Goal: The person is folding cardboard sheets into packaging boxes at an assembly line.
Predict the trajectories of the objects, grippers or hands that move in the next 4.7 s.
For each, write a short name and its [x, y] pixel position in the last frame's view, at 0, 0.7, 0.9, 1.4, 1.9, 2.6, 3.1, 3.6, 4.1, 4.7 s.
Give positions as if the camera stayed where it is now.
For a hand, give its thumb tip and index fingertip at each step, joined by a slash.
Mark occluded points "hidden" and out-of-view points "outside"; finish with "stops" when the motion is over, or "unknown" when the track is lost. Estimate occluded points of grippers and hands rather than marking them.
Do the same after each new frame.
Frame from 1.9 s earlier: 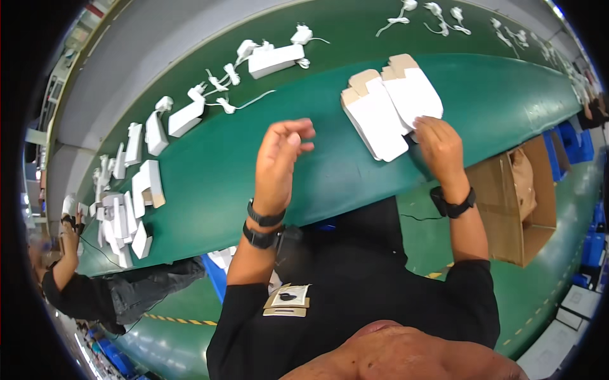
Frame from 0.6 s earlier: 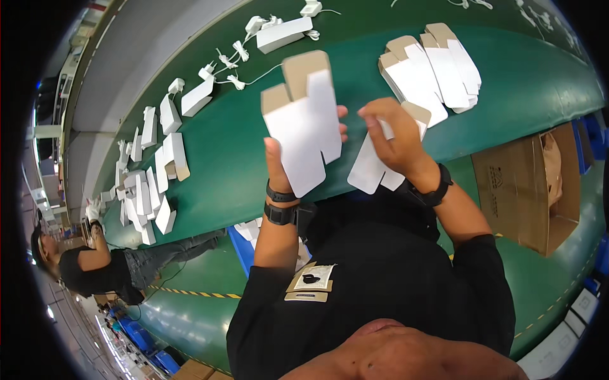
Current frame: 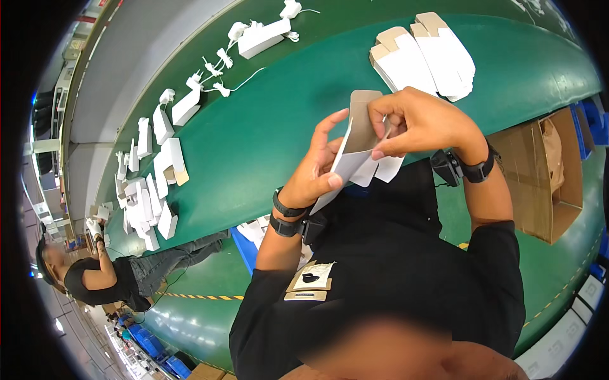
white cardboard box: [350, 152] [351, 183] [348, 188] [351, 188] [361, 181] [369, 179] [293, 59] [215, 57] stops
white cardboard box: [381, 166] [381, 166] [381, 166] [381, 166] [381, 166] [381, 166] [380, 148] [365, 145] [374, 165] [383, 176]
left hand: [341, 177]/[337, 107] [343, 171]/[337, 136] [337, 171]/[322, 134] [339, 173]/[323, 135] [360, 176]/[325, 130] [353, 172]/[349, 135] [265, 61]/[264, 61] [320, 125]/[368, 103] [362, 174]/[358, 111] [366, 167]/[354, 124]
right hand: [380, 153]/[390, 133] [370, 159]/[359, 135] [368, 164]/[360, 138] [375, 161]/[378, 151] [379, 154]/[378, 145] [387, 165]/[376, 148] [409, 146]/[421, 134] [396, 138]/[402, 91] [397, 157]/[406, 139] [398, 154]/[395, 135]

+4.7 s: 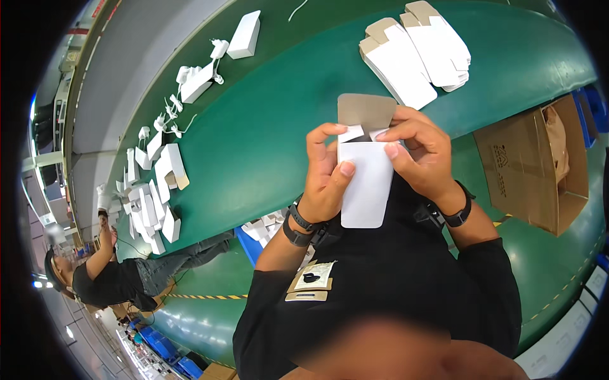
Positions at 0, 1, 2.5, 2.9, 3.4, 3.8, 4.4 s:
white cardboard box: [365, 173] [383, 164] [212, 63] stops
white cardboard box: hidden hidden [364, 182] [372, 173] [385, 182] [393, 172] [396, 140]
left hand: [356, 164]/[344, 122] [370, 161]/[355, 115] [339, 184]/[375, 125] [355, 162]/[335, 105] [368, 165]/[338, 113] [374, 173]/[345, 117] [354, 122]/[348, 98]
right hand: [389, 149]/[384, 130] [396, 139]/[387, 127] [406, 145]/[409, 122] [393, 148]/[386, 101] [397, 149]/[393, 135] [395, 146]/[388, 136] [428, 127]/[417, 104]

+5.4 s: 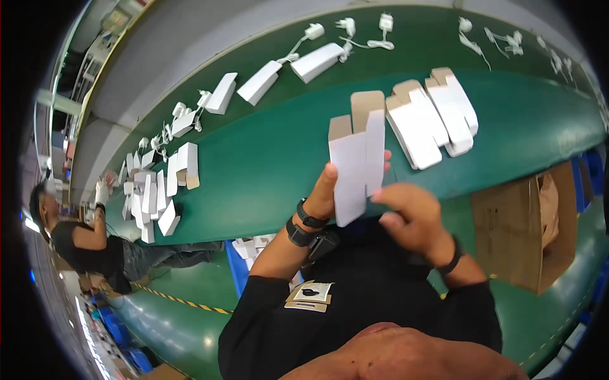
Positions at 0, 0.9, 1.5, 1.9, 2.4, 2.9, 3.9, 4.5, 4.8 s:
white cardboard box: [357, 157] [382, 184] [394, 180] [404, 167] [419, 164] [390, 152] [301, 53] stops
white cardboard box: hidden hidden hidden hidden hidden hidden [345, 144] [384, 170] [396, 176]
left hand: [330, 165]/[378, 142] [371, 173]/[355, 134] [384, 186]/[367, 137] [386, 167]/[384, 134] [397, 157]/[400, 132] [374, 124]/[373, 111] [319, 148]/[374, 133] [381, 175]/[363, 122] [385, 171]/[384, 139]
right hand: [385, 203]/[385, 185] [402, 165]/[399, 151] [404, 161]/[402, 155] [415, 160]/[408, 150] [419, 171]/[420, 144] [424, 160]/[427, 133] [367, 208]/[358, 193] [407, 169]/[409, 140] [411, 158]/[402, 143]

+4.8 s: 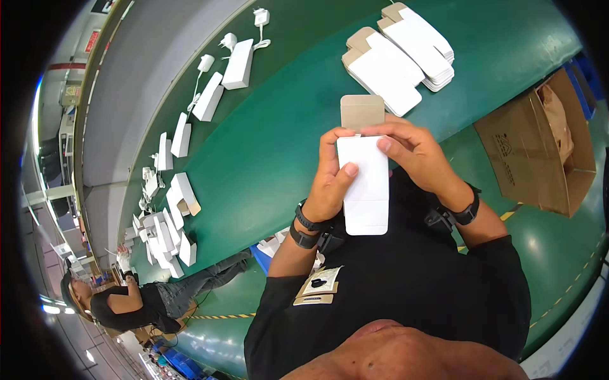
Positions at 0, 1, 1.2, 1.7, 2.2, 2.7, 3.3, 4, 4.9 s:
white cardboard box: [364, 176] [370, 173] [372, 156] [263, 66] [201, 100] stops
white cardboard box: hidden hidden hidden [363, 87] [379, 78] [343, 141] [353, 159] [373, 174] [376, 177]
left hand: [356, 166]/[348, 128] [368, 174]/[347, 130] [365, 156]/[354, 124] [250, 76]/[253, 76] [324, 118]/[332, 106] [304, 142]/[355, 116] [348, 164]/[316, 115] [368, 169]/[330, 117] [362, 163]/[359, 135]
right hand: [380, 144]/[369, 128] [384, 148]/[376, 139] [386, 148]/[377, 132] [402, 124]/[388, 110] [402, 112]/[400, 107] [371, 193]/[362, 183] [375, 148]/[371, 116] [378, 151]/[373, 137] [392, 157]/[377, 141]

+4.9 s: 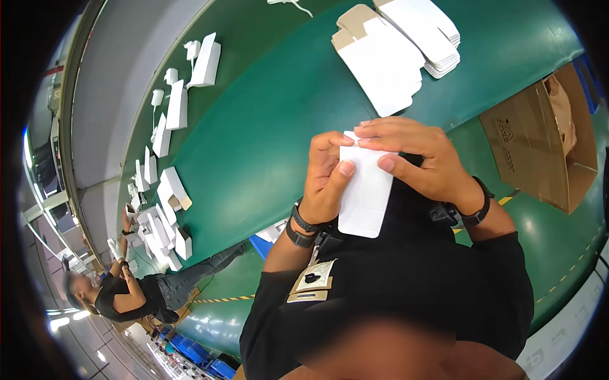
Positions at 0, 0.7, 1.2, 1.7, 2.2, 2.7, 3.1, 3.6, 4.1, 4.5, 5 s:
white cardboard box: [365, 183] [243, 66] [223, 64] stops
white cardboard box: hidden [398, 48] [388, 26] [283, 149] [345, 180] [377, 184] [399, 196] [396, 197] [403, 198] [379, 177] [263, 59]
left hand: [350, 168]/[347, 136] [233, 86]/[228, 82] [336, 147]/[349, 137] [253, 169]/[303, 109] [329, 223]/[356, 136] [367, 224]/[354, 117] [383, 187]/[380, 138] [388, 182]/[349, 118] [398, 197]/[351, 135] [362, 168]/[346, 124] [241, 67]/[242, 66]
right hand: [383, 162]/[367, 143] [427, 88]/[423, 78] [416, 57]/[416, 53] [341, 205]/[337, 205] [366, 171]/[367, 132] [407, 172]/[410, 144] [419, 176]/[404, 135] [416, 169]/[407, 148] [416, 165]/[404, 150] [393, 159]/[378, 139] [439, 84]/[432, 69]

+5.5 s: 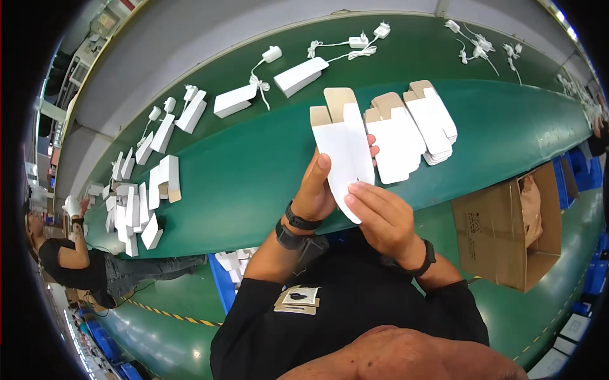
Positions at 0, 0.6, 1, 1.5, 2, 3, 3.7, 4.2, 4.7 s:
white cardboard box: [343, 152] [386, 175] [360, 199] [340, 196] [346, 191] [272, 81] stops
white cardboard box: hidden hidden hidden hidden hidden [320, 157] [333, 191] [340, 199] [349, 198]
left hand: [321, 160]/[359, 137] [388, 174]/[363, 119] [350, 193]/[343, 152] [340, 195]/[326, 148] [337, 184]/[337, 153] [284, 140]/[314, 134] [327, 186]/[320, 143] [334, 185]/[328, 153] [345, 194]/[332, 149]
right hand: [364, 212]/[356, 200] [425, 168]/[421, 143] [380, 188]/[389, 165] [354, 175]/[350, 167] [362, 173]/[355, 164] [352, 190]/[344, 177] [359, 188]/[360, 167] [363, 176]/[359, 168] [365, 176]/[360, 169]

